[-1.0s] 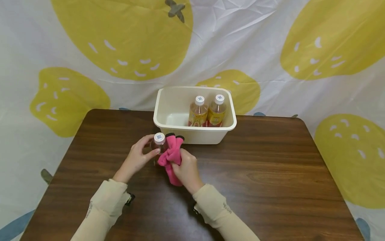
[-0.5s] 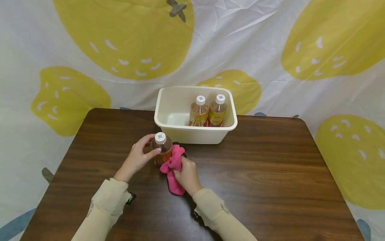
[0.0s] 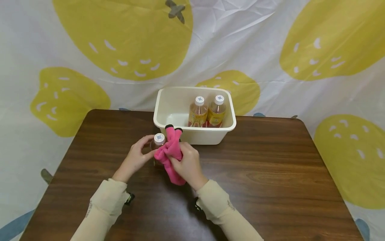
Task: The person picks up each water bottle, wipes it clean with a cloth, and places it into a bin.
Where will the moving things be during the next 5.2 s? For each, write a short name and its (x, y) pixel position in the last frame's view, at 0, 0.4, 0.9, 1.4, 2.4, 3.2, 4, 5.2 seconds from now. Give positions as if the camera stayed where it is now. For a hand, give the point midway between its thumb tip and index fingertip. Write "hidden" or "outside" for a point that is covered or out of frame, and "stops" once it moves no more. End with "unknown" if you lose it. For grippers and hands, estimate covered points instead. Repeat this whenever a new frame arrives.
pink cloth with black trim: (171, 154) (169, 151) (173, 167) (174, 168) (182, 159) (174, 150) (174, 154) (174, 153)
right hand: (173, 149) (172, 147) (177, 161) (177, 162) (184, 156) (175, 146) (177, 151) (176, 150)

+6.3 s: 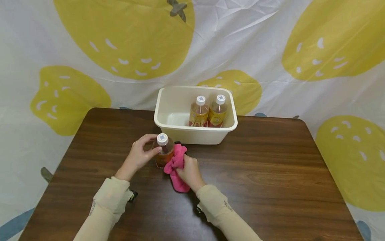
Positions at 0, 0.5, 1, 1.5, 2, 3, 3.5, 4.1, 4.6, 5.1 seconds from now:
pink cloth with black trim: (177, 167) (175, 157) (171, 151) (176, 165) (176, 167) (181, 151) (174, 148) (173, 149) (177, 161) (178, 167)
right hand: (181, 161) (177, 152) (175, 147) (180, 160) (180, 161) (183, 149) (176, 146) (177, 148) (181, 158) (181, 161)

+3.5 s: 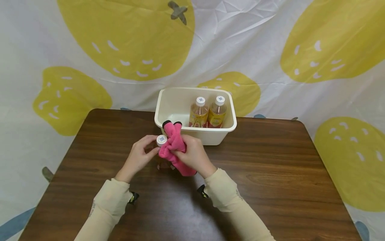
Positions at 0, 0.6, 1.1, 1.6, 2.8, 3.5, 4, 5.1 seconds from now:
pink cloth with black trim: (174, 148) (173, 149) (177, 161) (178, 167) (176, 162) (176, 163) (171, 152) (177, 168)
right hand: (176, 146) (177, 148) (181, 158) (181, 161) (180, 158) (178, 157) (174, 148) (180, 162)

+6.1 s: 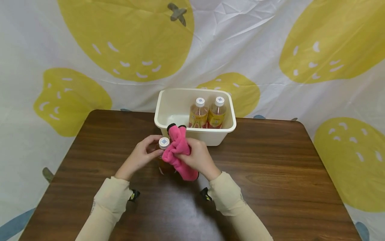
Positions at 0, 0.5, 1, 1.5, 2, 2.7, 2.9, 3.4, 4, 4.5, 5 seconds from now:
pink cloth with black trim: (178, 151) (175, 151) (177, 154) (180, 167) (179, 166) (175, 153) (177, 156) (180, 170) (177, 155) (177, 154) (180, 169)
right hand: (180, 149) (179, 149) (181, 152) (183, 162) (182, 161) (179, 150) (180, 152) (184, 164) (180, 152) (180, 151) (183, 164)

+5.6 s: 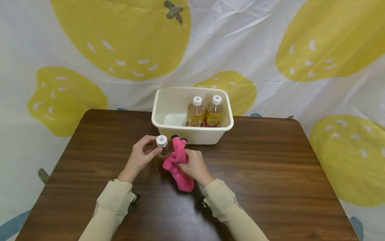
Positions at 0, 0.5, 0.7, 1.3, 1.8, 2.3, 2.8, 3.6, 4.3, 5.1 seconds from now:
pink cloth with black trim: (177, 163) (183, 159) (194, 160) (234, 171) (235, 175) (235, 174) (241, 168) stops
right hand: (181, 158) (185, 155) (196, 156) (235, 167) (236, 171) (228, 171) (234, 165) (237, 151) (226, 128) (224, 129)

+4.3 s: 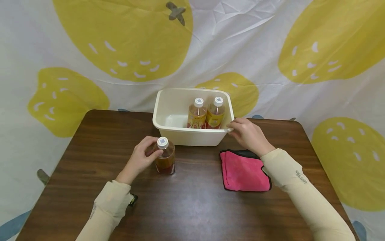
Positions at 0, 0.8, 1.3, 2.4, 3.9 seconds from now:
tea bottle with white cap: (165, 157) (165, 156) (166, 156) (169, 100) (176, 115)
left hand: (166, 145) (167, 145) (167, 144) (167, 87) (179, 105)

